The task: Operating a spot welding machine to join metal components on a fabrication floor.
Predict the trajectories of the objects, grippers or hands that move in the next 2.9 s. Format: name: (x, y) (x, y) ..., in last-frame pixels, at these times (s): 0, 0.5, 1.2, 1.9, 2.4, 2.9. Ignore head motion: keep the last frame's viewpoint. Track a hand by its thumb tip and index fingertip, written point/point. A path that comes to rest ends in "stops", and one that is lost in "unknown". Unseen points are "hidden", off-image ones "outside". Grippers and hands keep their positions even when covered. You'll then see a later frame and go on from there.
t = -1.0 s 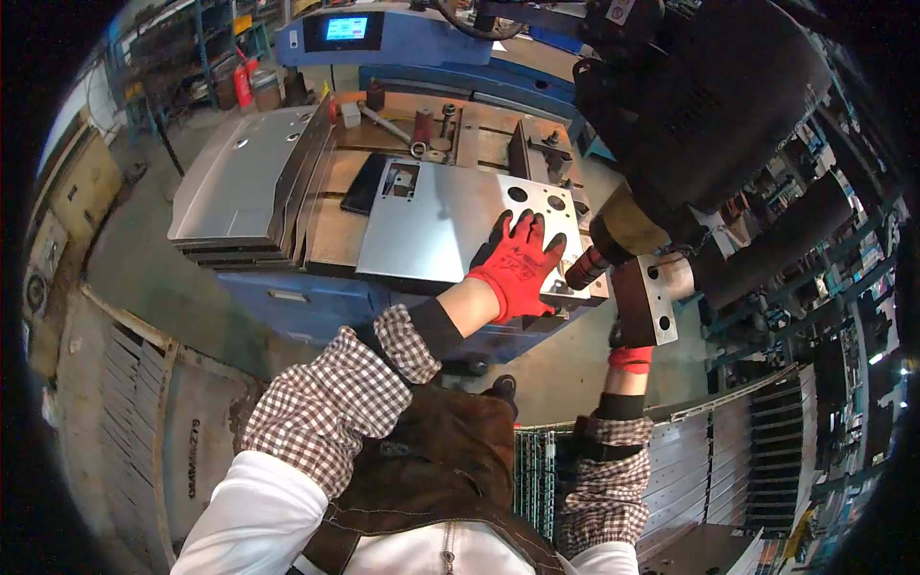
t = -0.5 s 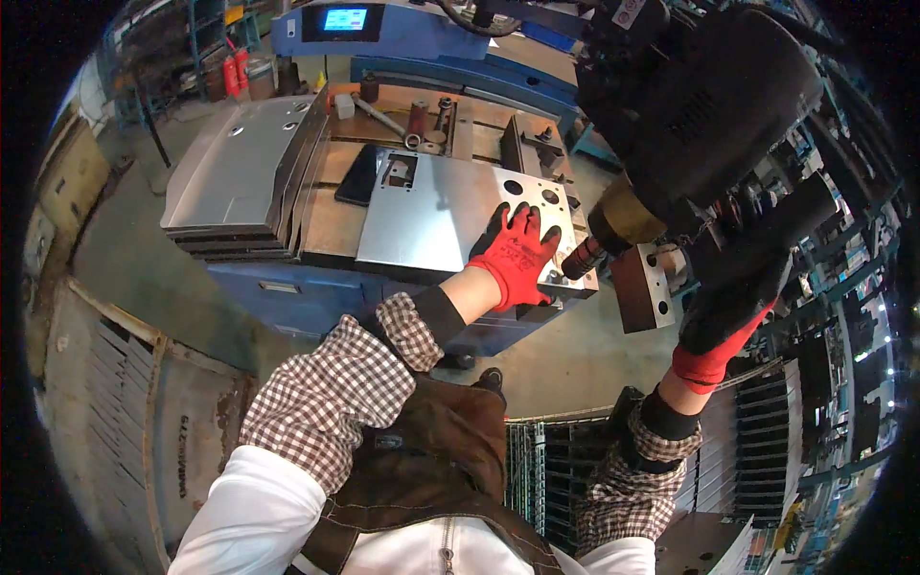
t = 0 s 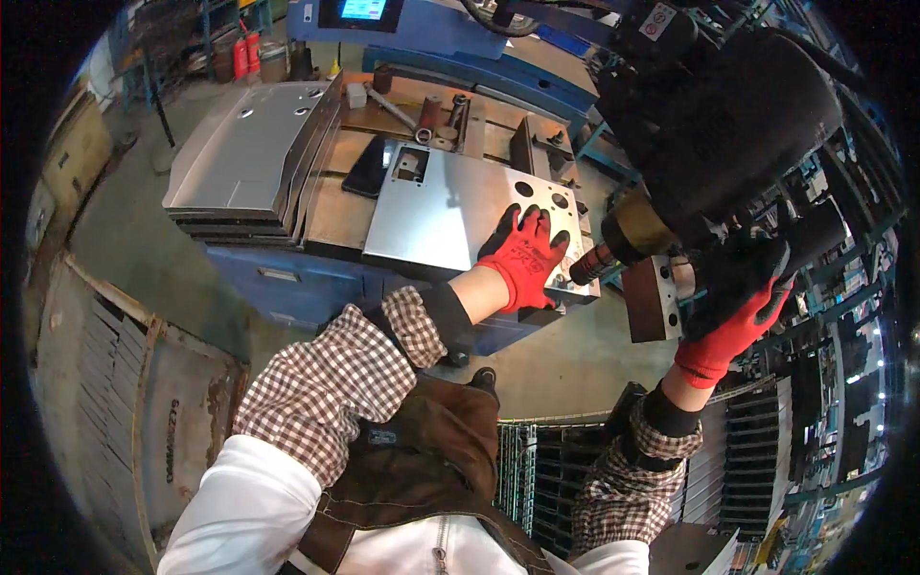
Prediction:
silver sheet-metal panel with holes: (471, 217) (471, 217) (471, 217) (484, 222) (488, 232) (257, 87)
black machine head on articulated arm: (719, 137) (724, 136) (741, 106) hidden hidden (749, 49)
right hand: (756, 280)/(771, 257) (762, 277)/(779, 249) (804, 247)/(802, 210) unknown

